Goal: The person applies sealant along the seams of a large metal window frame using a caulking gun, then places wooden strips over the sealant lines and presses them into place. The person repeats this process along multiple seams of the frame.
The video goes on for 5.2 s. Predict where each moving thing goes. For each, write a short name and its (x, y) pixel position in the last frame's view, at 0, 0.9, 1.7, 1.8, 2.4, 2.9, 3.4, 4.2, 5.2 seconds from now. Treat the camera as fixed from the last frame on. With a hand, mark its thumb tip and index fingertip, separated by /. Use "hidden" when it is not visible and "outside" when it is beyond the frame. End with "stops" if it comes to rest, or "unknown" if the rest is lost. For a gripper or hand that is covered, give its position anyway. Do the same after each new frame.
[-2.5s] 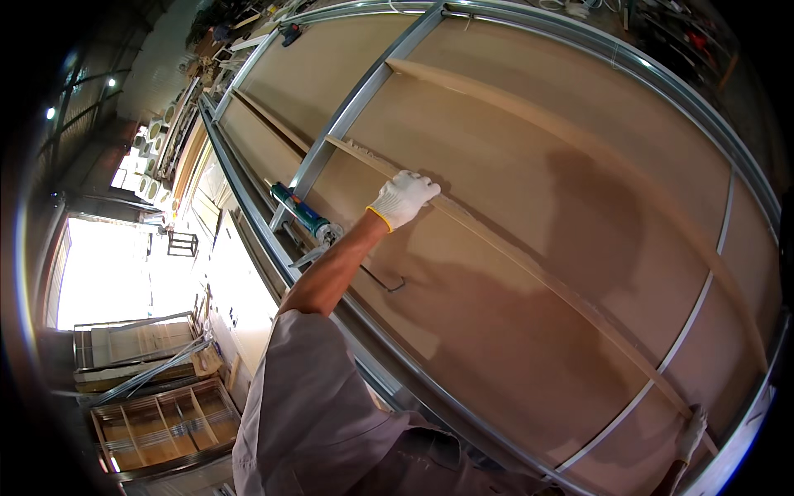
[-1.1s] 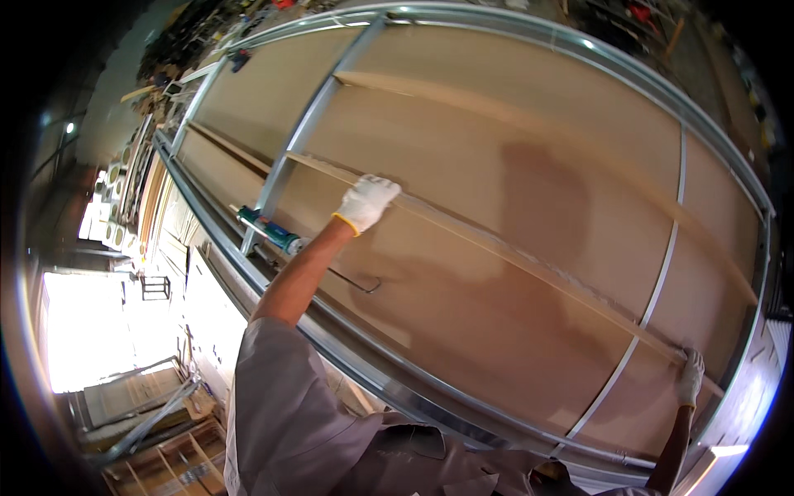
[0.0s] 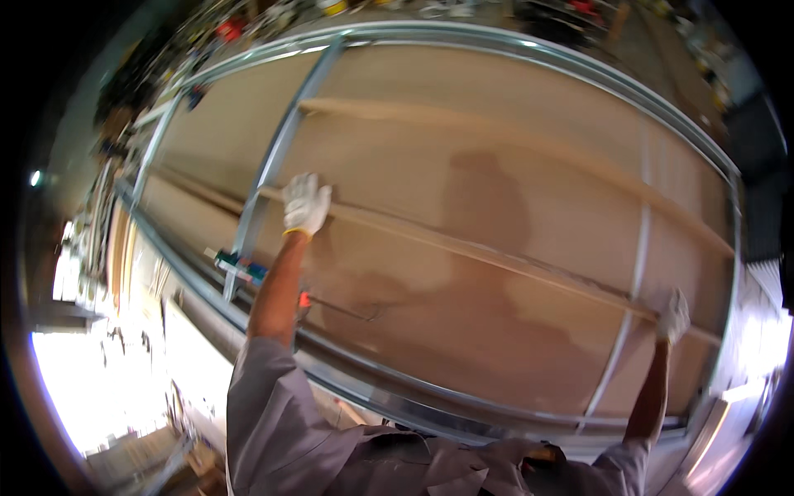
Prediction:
caulking gun with green and blue cartridge: (257, 273) (257, 273) (257, 273) (257, 273) (257, 273) (257, 273) (257, 273) (258, 277) (145, 208)
long wooden strip: (494, 257) (316, 238) stops
left hand: (326, 189)/(314, 181) (405, 344)/(401, 326) (348, 371)/(344, 359) (335, 373)/(330, 362) (300, 376)/(288, 363) (304, 367)/(293, 353) (268, 357)/(259, 345) (211, 323)/(210, 316) (152, 260)/(152, 255)
right hand: (666, 312)/(678, 290) (579, 412)/(586, 406) (480, 399)/(486, 392) (461, 390)/(470, 383) (477, 380)/(483, 377) (485, 379)/(490, 375) (349, 335)/(361, 329) (290, 327)/(288, 311) (152, 236)/(152, 227)

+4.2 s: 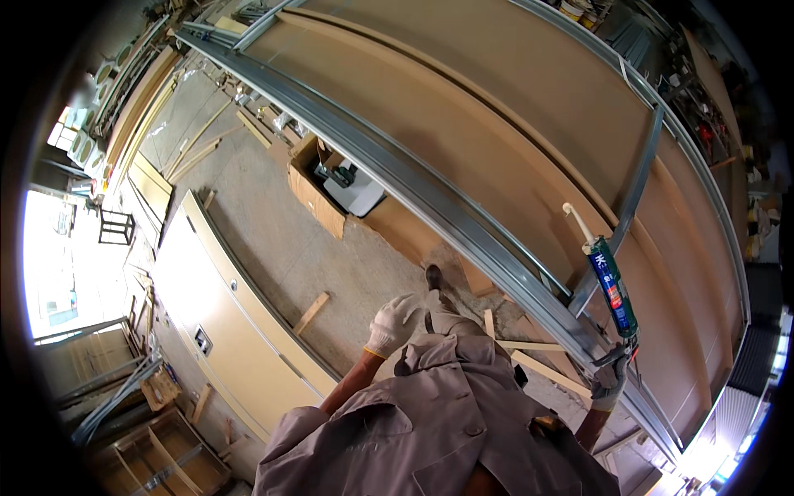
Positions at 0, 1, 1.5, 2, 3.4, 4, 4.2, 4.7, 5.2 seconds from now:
caulking gun with green and blue cartridge: (618, 304) (394, 68) (335, 33) (293, 27) (286, 37) (283, 34) (284, 34) (271, 34) (279, 26)
left hand: (418, 312)/(418, 300) (272, 147)/(274, 137) (248, 100)/(250, 94) (272, 7)/(288, 9) (281, 6)/(291, 11) (276, 6)/(283, 12) (276, 8)/(283, 11) (271, 12)/(274, 16) (276, 11)/(283, 16)
right hand: (627, 355)/(620, 340) (393, 119)/(391, 102) (325, 62)/(331, 54) (277, 47)/(281, 50) (252, 45)/(265, 47) (253, 44)/(267, 44) (253, 45)/(267, 45) (241, 58)/(250, 54) (255, 48)/(274, 45)

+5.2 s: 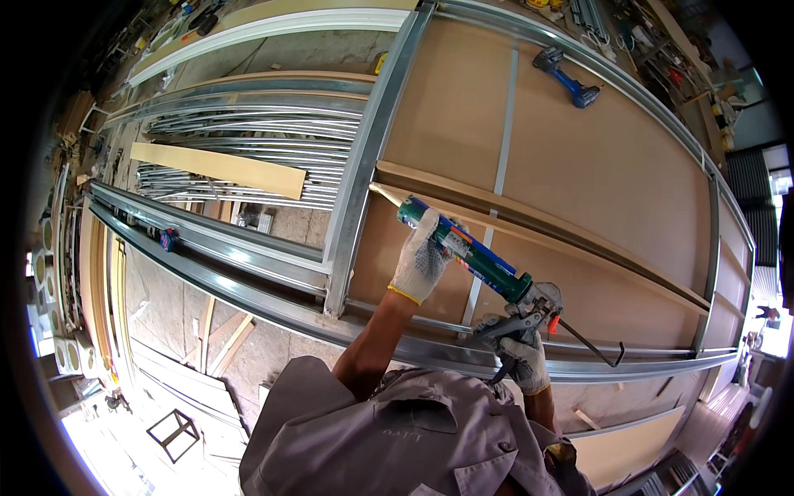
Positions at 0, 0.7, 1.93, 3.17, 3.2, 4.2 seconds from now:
caulking gun with green and blue cartridge: (488, 267) (493, 266) (497, 268) (538, 297) (540, 298) (596, 327)
left hand: (427, 212)/(443, 218) (434, 214)/(450, 220) (435, 214)/(462, 221) (494, 234)/(514, 245) (497, 234)/(516, 246) (572, 261)/(584, 279)
right hand: (502, 342)/(505, 309) (503, 340)/(505, 311) (507, 341)/(512, 327) (536, 367)/(540, 361) (538, 369)/(541, 363) (586, 380)/(585, 382)

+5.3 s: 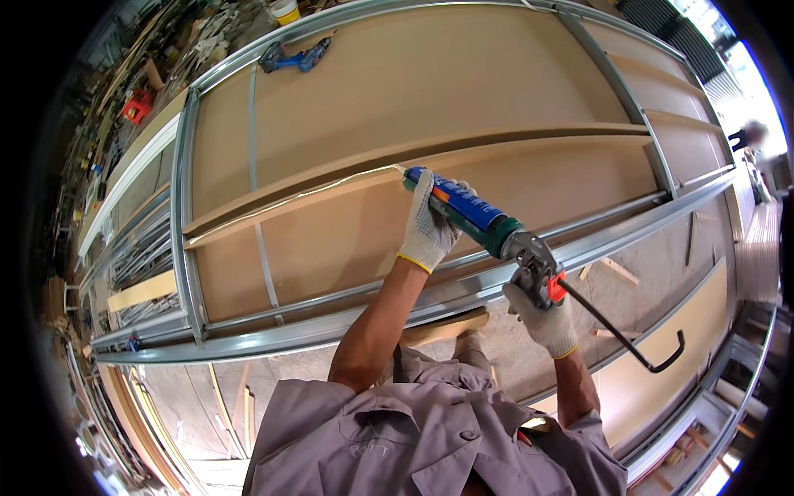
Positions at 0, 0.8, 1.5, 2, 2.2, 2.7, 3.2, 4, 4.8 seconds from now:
caulking gun with green and blue cartridge: (484, 221) (564, 201) (593, 188) (613, 186) (621, 188) (644, 187) (667, 185) (686, 185) (691, 185)
left hand: (420, 174)/(450, 183) (506, 158)/(526, 169) (535, 153)/(547, 163) (562, 150)/(572, 159) (575, 149)/(585, 160) (605, 148)/(612, 161) (639, 149)/(642, 161) (662, 150)/(665, 164) (675, 152)/(676, 165)
right hand: (505, 293)/(513, 296) (590, 261)/(593, 262) (622, 234)/(622, 233) (640, 232)/(639, 229) (644, 235)/(645, 231) (664, 233)/(663, 231) (683, 230)/(684, 229) (699, 224)/(702, 224) (699, 225)/(701, 222)

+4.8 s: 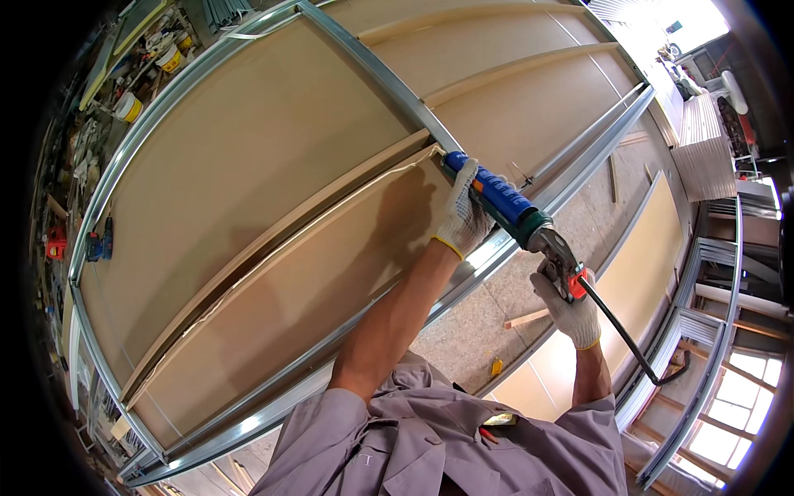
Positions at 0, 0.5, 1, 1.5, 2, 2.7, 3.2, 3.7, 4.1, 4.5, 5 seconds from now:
caulking gun with green and blue cartridge: (514, 208) (506, 211) (475, 277) (243, 335) (147, 406) (123, 403) (125, 402) (126, 403) (127, 401) stops
left hand: (472, 159)/(488, 173) (463, 161)/(477, 172) (426, 221)/(432, 222) (187, 351)/(196, 334) (130, 417)/(134, 399) (112, 401)/(119, 387) (115, 397)/(121, 387) (116, 397)/(122, 388) (117, 397)/(123, 385) (121, 395)/(126, 384) (123, 394)/(128, 381)
right hand: (533, 283)/(541, 273) (525, 285)/(533, 278) (503, 361)/(505, 335) (333, 360)/(321, 340) (181, 418)/(169, 405) (137, 421)/(133, 413) (139, 420)/(135, 412) (140, 423)/(138, 419) (143, 423)/(142, 419) (148, 424)/(147, 423) (150, 426)/(150, 425)

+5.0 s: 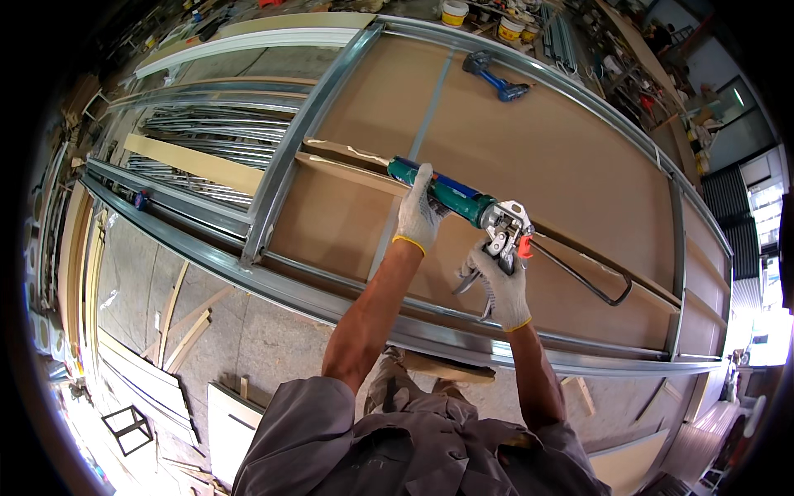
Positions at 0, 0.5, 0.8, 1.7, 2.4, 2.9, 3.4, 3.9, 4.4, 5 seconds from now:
caulking gun with green and blue cartridge: (462, 200) (490, 215) (511, 228) (570, 267) (611, 288) (627, 298) (642, 306) (655, 311) (661, 317) (669, 323)
left hand: (424, 167)/(433, 171) (454, 180)/(463, 185) (477, 191)/(484, 196) (547, 229)/(546, 233) (593, 254)/(589, 256) (615, 263)/(610, 266) (631, 275)/(625, 277) (646, 286)/(639, 285) (654, 293)/(645, 291) (662, 298)/(655, 299)
right hand: (477, 253)/(478, 252) (503, 271)/(505, 271) (521, 287)/(524, 284) (574, 320)/(575, 318) (612, 334)/(611, 335) (625, 341)/(626, 339) (642, 346)/(642, 343) (657, 349)/(657, 347) (662, 353)/(662, 351) (668, 357)/(669, 355)

